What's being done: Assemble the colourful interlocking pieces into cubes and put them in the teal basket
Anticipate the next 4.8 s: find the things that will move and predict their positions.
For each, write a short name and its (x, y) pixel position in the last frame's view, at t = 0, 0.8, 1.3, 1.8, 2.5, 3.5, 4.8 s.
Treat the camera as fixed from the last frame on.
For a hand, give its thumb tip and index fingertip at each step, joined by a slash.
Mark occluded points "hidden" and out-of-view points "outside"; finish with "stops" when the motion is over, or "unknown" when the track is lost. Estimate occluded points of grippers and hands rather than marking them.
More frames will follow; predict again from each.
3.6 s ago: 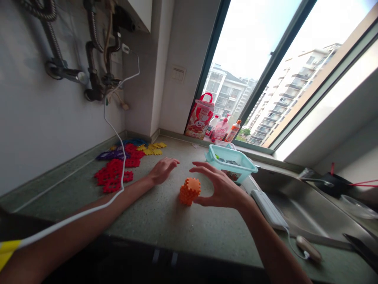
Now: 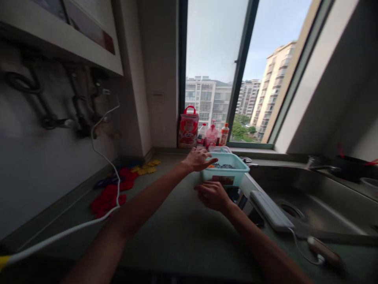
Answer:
bunch of red square interlocking pieces: (111, 196) (121, 197) (152, 204) (149, 204) (151, 204) (160, 207) (170, 194)
left hand: (216, 160)/(211, 159) (124, 217)/(132, 199) (156, 197)/(163, 187) (124, 183)/(125, 178) (125, 173)/(125, 171) (118, 171)/(124, 170) (164, 189)/(168, 177)
right hand: (200, 192)/(194, 191) (182, 210)/(176, 201) (176, 211)/(173, 195) (126, 191)/(130, 179) (130, 194)/(131, 186) (164, 220)/(158, 201) (189, 191)/(185, 185)

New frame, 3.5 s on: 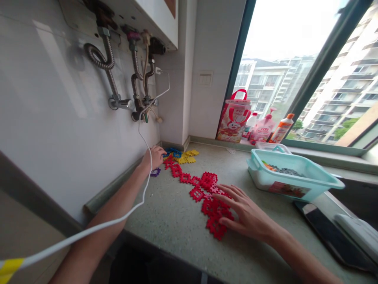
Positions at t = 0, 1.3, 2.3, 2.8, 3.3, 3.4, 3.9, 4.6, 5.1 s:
bunch of red square interlocking pieces: (211, 204) (217, 189) (218, 185) (221, 193) (219, 198) (220, 199) (219, 205) stops
left hand: (162, 155)/(166, 155) (214, 184)/(215, 171) (212, 204)/(211, 198) (225, 198)/(219, 197) (214, 186)/(210, 178) (217, 187)/(213, 178) (214, 186)/(210, 179) (223, 219)/(227, 202) (219, 217)/(225, 201)
right hand: (221, 221)/(211, 198) (246, 193)/(237, 184) (242, 202)/(233, 191) (242, 204)/(232, 192) (223, 221)/(222, 212) (223, 220)/(221, 211) (237, 190)/(235, 186) (251, 217)/(244, 205) (248, 219)/(241, 205)

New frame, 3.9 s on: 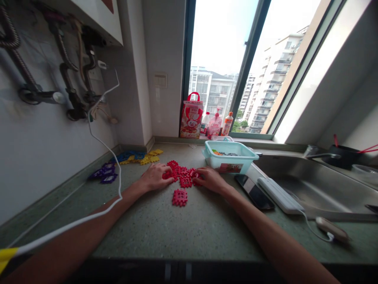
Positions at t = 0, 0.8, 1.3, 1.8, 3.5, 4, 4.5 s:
left hand: (175, 179)/(171, 174) (180, 205)/(183, 190) (177, 205)/(182, 189) (180, 204)/(185, 185) unknown
right hand: (194, 178)/(193, 175) (203, 197)/(198, 189) (202, 199)/(196, 189) (189, 199)/(184, 191) (200, 183)/(202, 188) (201, 183)/(200, 187) (202, 177)/(198, 173)

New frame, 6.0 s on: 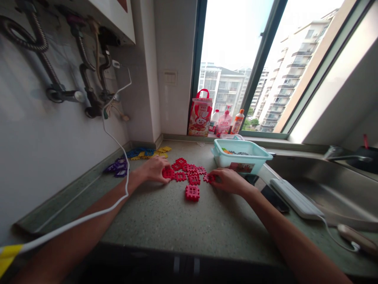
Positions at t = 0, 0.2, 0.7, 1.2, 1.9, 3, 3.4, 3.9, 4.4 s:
left hand: (169, 179)/(168, 173) (177, 183)/(180, 175) (191, 197)/(192, 185) (195, 196)/(196, 185) (184, 177)/(186, 170) (179, 183)/(174, 178) (181, 179)/(187, 170) (189, 192)/(194, 176) (167, 173)/(169, 166)
right hand: (213, 182)/(209, 178) (213, 182)/(209, 178) (213, 181)/(209, 178) (214, 182)/(209, 178) (207, 181)/(202, 176) (200, 184)/(196, 181) (217, 180)/(214, 178) (210, 187)/(205, 177) (197, 190)/(191, 183)

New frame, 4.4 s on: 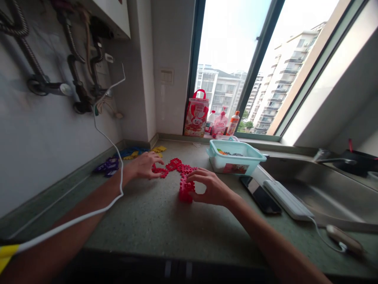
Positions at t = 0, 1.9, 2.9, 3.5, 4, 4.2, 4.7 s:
red square interlocking piece: hidden hidden hidden (168, 171) (168, 173) (168, 173) (188, 176)
red square interlocking piece: hidden hidden hidden (197, 174) (194, 174) (188, 180) hidden
left hand: (161, 173)/(163, 166) (174, 195)/(170, 199) (172, 170)/(168, 164) (166, 169)/(169, 165) (165, 177)/(165, 171) (163, 177)/(164, 171) (185, 181)/(187, 173)
right hand: (191, 191)/(185, 184) (203, 190)/(205, 196) (193, 175)/(190, 166) (200, 177)/(199, 173) (198, 179)/(197, 172) (192, 189)/(190, 177) (193, 179)/(188, 176)

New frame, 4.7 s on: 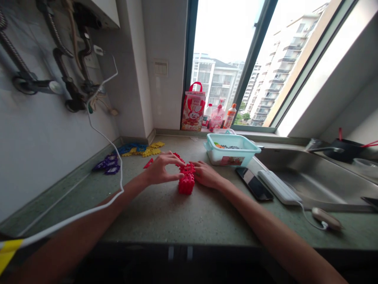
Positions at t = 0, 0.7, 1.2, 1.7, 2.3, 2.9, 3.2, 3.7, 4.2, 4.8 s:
red square interlocking piece: (174, 157) (174, 157) (174, 157) (174, 159) (174, 162) (172, 166) (176, 158) (186, 171) stops
red square interlocking piece: (179, 162) (179, 162) (179, 162) (187, 162) (197, 162) (186, 170) (187, 173) hidden hidden hidden
red square interlocking piece: (187, 167) (191, 163) (185, 174) (186, 173) (186, 173) hidden hidden hidden hidden hidden
left hand: (184, 175)/(185, 168) (159, 164)/(159, 160) (168, 165)/(173, 157) (178, 175)/(186, 166) (172, 162)/(173, 162) (173, 172)/(174, 165) (175, 165)/(175, 156) (184, 175)/(185, 166) (170, 180)/(170, 182) (171, 182)/(173, 184)
right hand: (192, 173)/(186, 170) (192, 168)/(192, 162) (188, 175)/(185, 167) (188, 175)/(184, 170) (198, 167)/(195, 160) (190, 176)/(184, 167) (194, 168)/(190, 162) (199, 162)/(193, 160) (203, 181)/(198, 185) (203, 183)/(199, 187)

